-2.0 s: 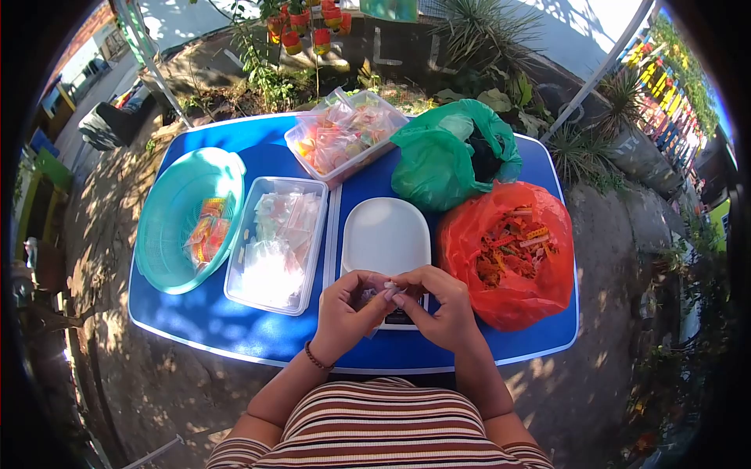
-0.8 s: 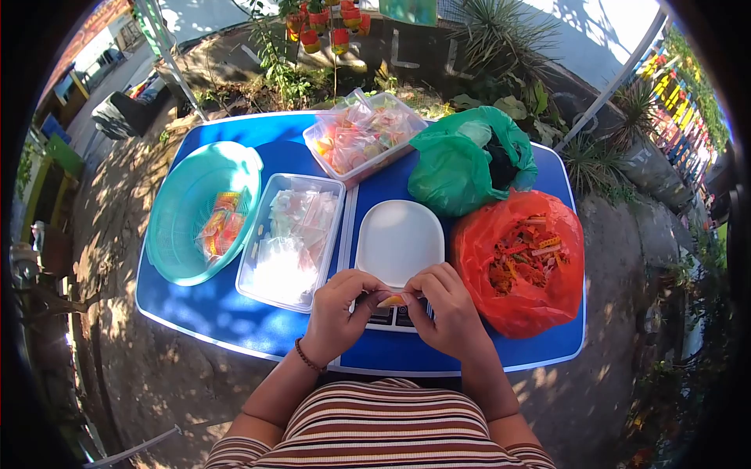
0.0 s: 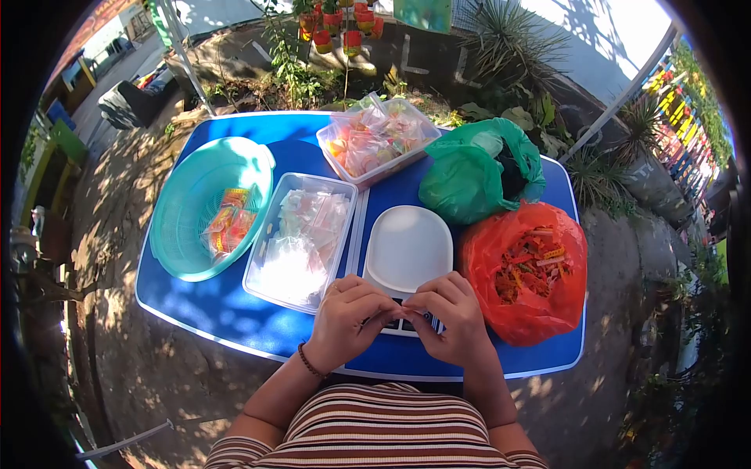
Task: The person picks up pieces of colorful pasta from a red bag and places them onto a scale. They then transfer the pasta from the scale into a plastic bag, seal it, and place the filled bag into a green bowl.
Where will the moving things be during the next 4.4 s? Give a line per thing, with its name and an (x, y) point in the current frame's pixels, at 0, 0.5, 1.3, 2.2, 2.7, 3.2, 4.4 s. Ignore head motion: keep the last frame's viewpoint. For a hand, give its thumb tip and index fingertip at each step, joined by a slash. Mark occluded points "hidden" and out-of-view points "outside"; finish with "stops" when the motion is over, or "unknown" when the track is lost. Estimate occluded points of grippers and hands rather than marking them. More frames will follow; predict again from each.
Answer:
small clear zip bag of pasta: (398, 310) (354, 276) (222, 220) (222, 220) (222, 220) (222, 220) hidden
small clear zip bag: hidden hidden hidden (313, 260) (292, 267) (288, 275) (457, 312)
left hand: (397, 313)/(394, 307) (330, 294)/(330, 285) (240, 281)/(232, 265) (313, 271)/(312, 251) (284, 267)/(283, 263) (276, 274)/(267, 274) (448, 286)/(452, 281)
right hand: (415, 304)/(416, 303) (353, 293)/(348, 282) (288, 263)/(277, 246) (328, 268)/(317, 259) (305, 289)/(301, 263) (307, 297)/(306, 263) (520, 270)/(518, 255)

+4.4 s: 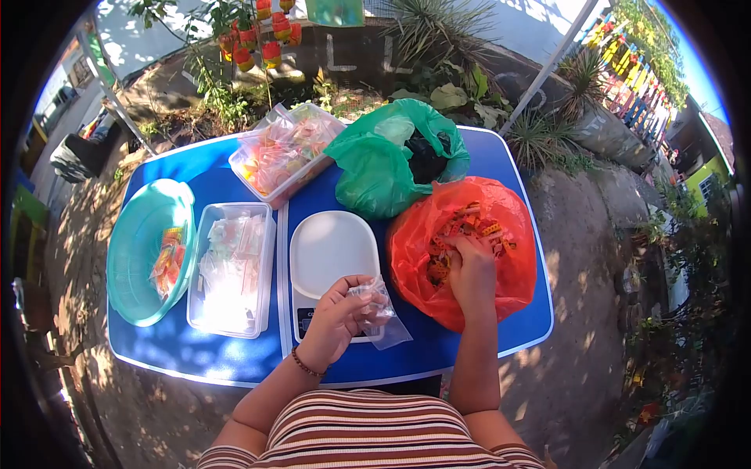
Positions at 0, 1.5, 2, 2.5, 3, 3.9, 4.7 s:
small clear zip bag: (383, 314) (349, 314) (346, 314) (345, 321) (348, 318) (372, 321) (361, 288)
curved red pasta strip: hidden hidden hidden (361, 251) (345, 255) stops
left hand: (365, 289)/(372, 282) (343, 309)/(353, 296) (340, 308)/(349, 297) (342, 318)/(351, 307) (343, 313)/(351, 303) (369, 316)/(378, 306) (356, 283)/(364, 269)
right hand: (454, 254)/(448, 239) (457, 256)/(457, 245) (464, 245)/(462, 235) (358, 273)/(356, 252) (376, 261)/(367, 244) (468, 257)/(466, 245) (420, 261)/(418, 255)

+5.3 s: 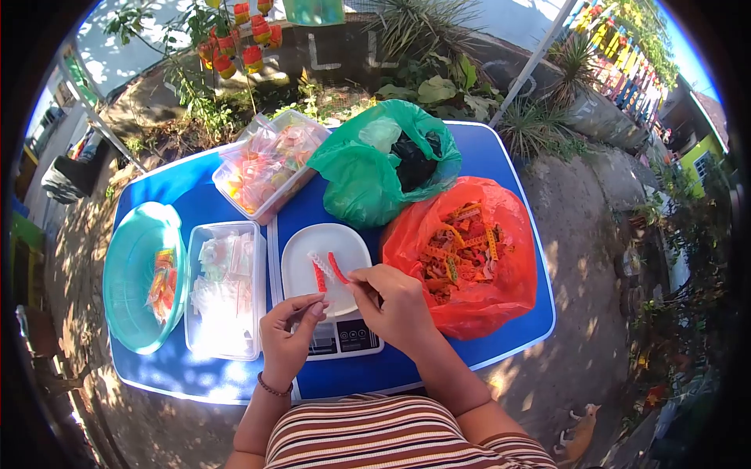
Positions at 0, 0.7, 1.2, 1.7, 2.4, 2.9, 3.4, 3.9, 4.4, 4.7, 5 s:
small clear zip bag: (319, 324) (437, 310) (424, 311) (315, 315) (281, 337) (285, 338) (288, 339) (291, 343) (291, 343) (312, 342) (319, 345)
curved red pasta strip: (337, 270) (337, 270) (337, 270) (337, 270) (337, 270) (337, 270) (337, 270) (337, 270) (331, 265) (311, 309) (319, 321)
orange pasta strip: hidden hidden (468, 255) (345, 274) (322, 267) stops
left hand: (318, 307)/(322, 297) (433, 306)/(446, 291) (420, 304)/(432, 288) (312, 302)/(316, 288) (269, 324)/(276, 311) (271, 322)/(279, 310) (270, 325)/(278, 311) (284, 331)/(289, 318) (281, 329)/(290, 317) (322, 346)/(316, 330) (329, 352)/(323, 333)
right hand: (356, 287)/(356, 275) (481, 254)/(478, 239) (467, 261)/(469, 253) (355, 288)/(356, 277) (346, 307)/(349, 297) (351, 333)/(352, 322) (349, 332)/(350, 322) (346, 274)/(340, 259) (339, 280)/(334, 253) (313, 318)/(318, 277) (322, 321)/(324, 290)

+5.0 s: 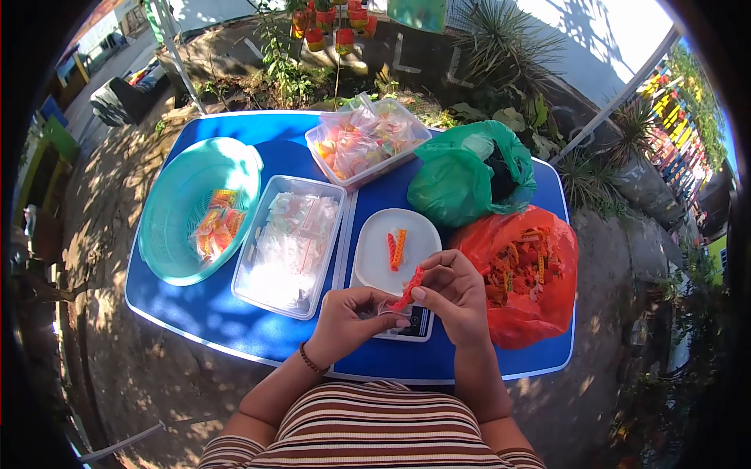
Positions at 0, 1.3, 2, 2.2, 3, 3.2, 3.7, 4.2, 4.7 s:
small clear zip bag: (393, 317) (373, 311) (373, 324) (383, 322) (374, 308) (385, 312) (382, 326) (385, 327) (389, 328)
straight red pasta strip: (392, 251) (392, 251) (392, 251) (392, 251) (401, 293) (408, 288) (414, 301) (402, 302) (392, 319)
curved red pasta strip: (407, 292) (371, 320) (367, 333) (381, 331) hidden hidden hidden hidden hidden
orange pasta strip: (400, 247) (412, 242) (396, 305) (383, 312) hidden hidden hidden hidden hidden
left hand: (402, 325)/(398, 307) (380, 299)/(382, 288) (386, 321)/(390, 311) (388, 317)/(393, 310) (377, 304)/(384, 296) (386, 311)/(392, 303) (383, 315)/(389, 308) (391, 321)/(391, 311) (384, 307)/(391, 305)
right hand: (413, 292)/(420, 265) (431, 260)/(429, 251) (418, 307)/(413, 297) (397, 310)/(389, 300) (423, 288)/(420, 286) (429, 283)/(428, 280) (437, 293)/(434, 290) (420, 293)/(419, 287) (397, 299)/(401, 294)

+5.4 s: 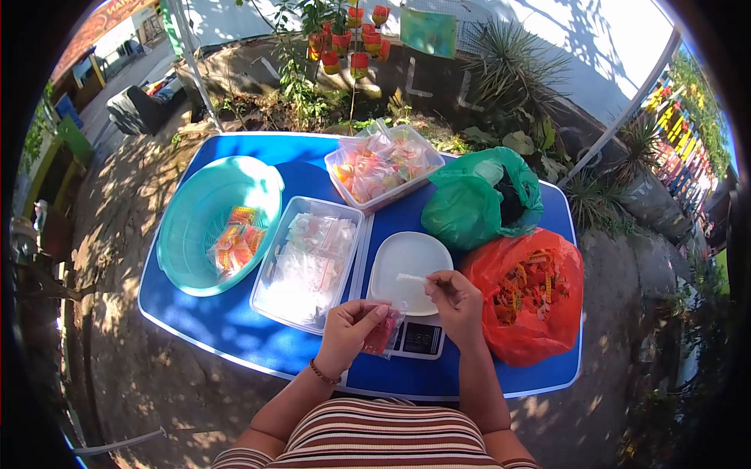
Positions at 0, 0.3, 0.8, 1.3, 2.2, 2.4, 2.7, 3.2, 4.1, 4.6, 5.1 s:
small clear zip bag: (381, 329) (394, 332) (399, 339) (392, 340) (412, 328) (413, 328) (413, 334) (409, 330) (376, 318) (286, 311) (239, 240)
white pasta strip: (413, 279) (429, 301) (419, 310) hidden hidden hidden hidden hidden hidden hidden hidden
left hand: (382, 310)/(388, 307) (399, 323)/(400, 312) (397, 318)/(408, 318) (392, 311)/(406, 308) (399, 321)/(399, 318) (399, 325)/(400, 322) (408, 331)/(406, 326) (405, 328)/(401, 324) (362, 334)/(354, 305) (264, 326)/(255, 308) (230, 284)/(222, 261)
right hand: (427, 288)/(426, 281) (450, 300)/(445, 291) (429, 306)/(432, 298) (402, 331)/(404, 320) (434, 324)/(439, 323) (434, 327)/(440, 324) (429, 333)/(434, 329) (419, 329)/(430, 327) (371, 333)/(377, 317) (276, 315)/(269, 304) (238, 279)/(225, 257)

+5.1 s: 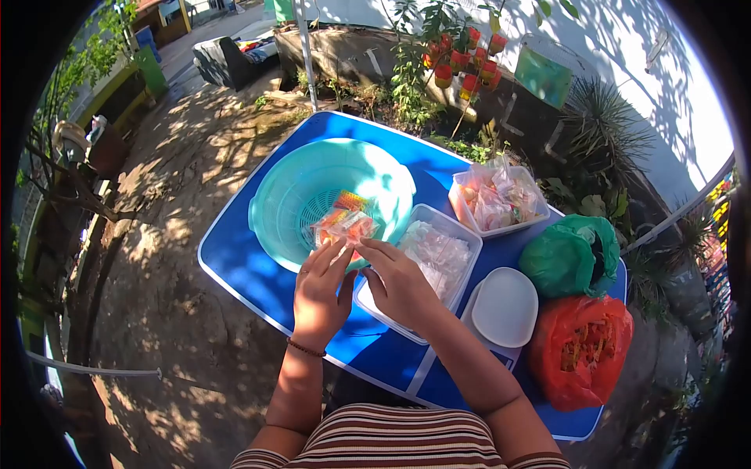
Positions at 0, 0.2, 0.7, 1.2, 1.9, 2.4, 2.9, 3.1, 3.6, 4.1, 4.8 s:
yellow pasta piece: hidden hidden hidden hidden (585, 356) (572, 355) (566, 357) (550, 343) (511, 314) (506, 308) (506, 308)
left hand: (349, 273)/(351, 248) (412, 320)/(418, 296) (561, 382)/(583, 364) (557, 398)/(563, 379) (558, 384)/(565, 362) (567, 359)/(563, 354) (563, 362)/(562, 354) (546, 348)/(546, 340) (496, 327)/(494, 311) (511, 340)/(512, 323) (558, 376)/(570, 360)
right hand: (365, 272)/(358, 245) (428, 318)/(430, 298) (580, 375)/(592, 362) (582, 377)/(585, 368) (588, 367)/(592, 361) (575, 373)/(581, 364) (571, 366)/(575, 360) (555, 356)/(561, 346) (517, 321)/(521, 320) (527, 335)/(530, 329) (579, 362)/(584, 354)

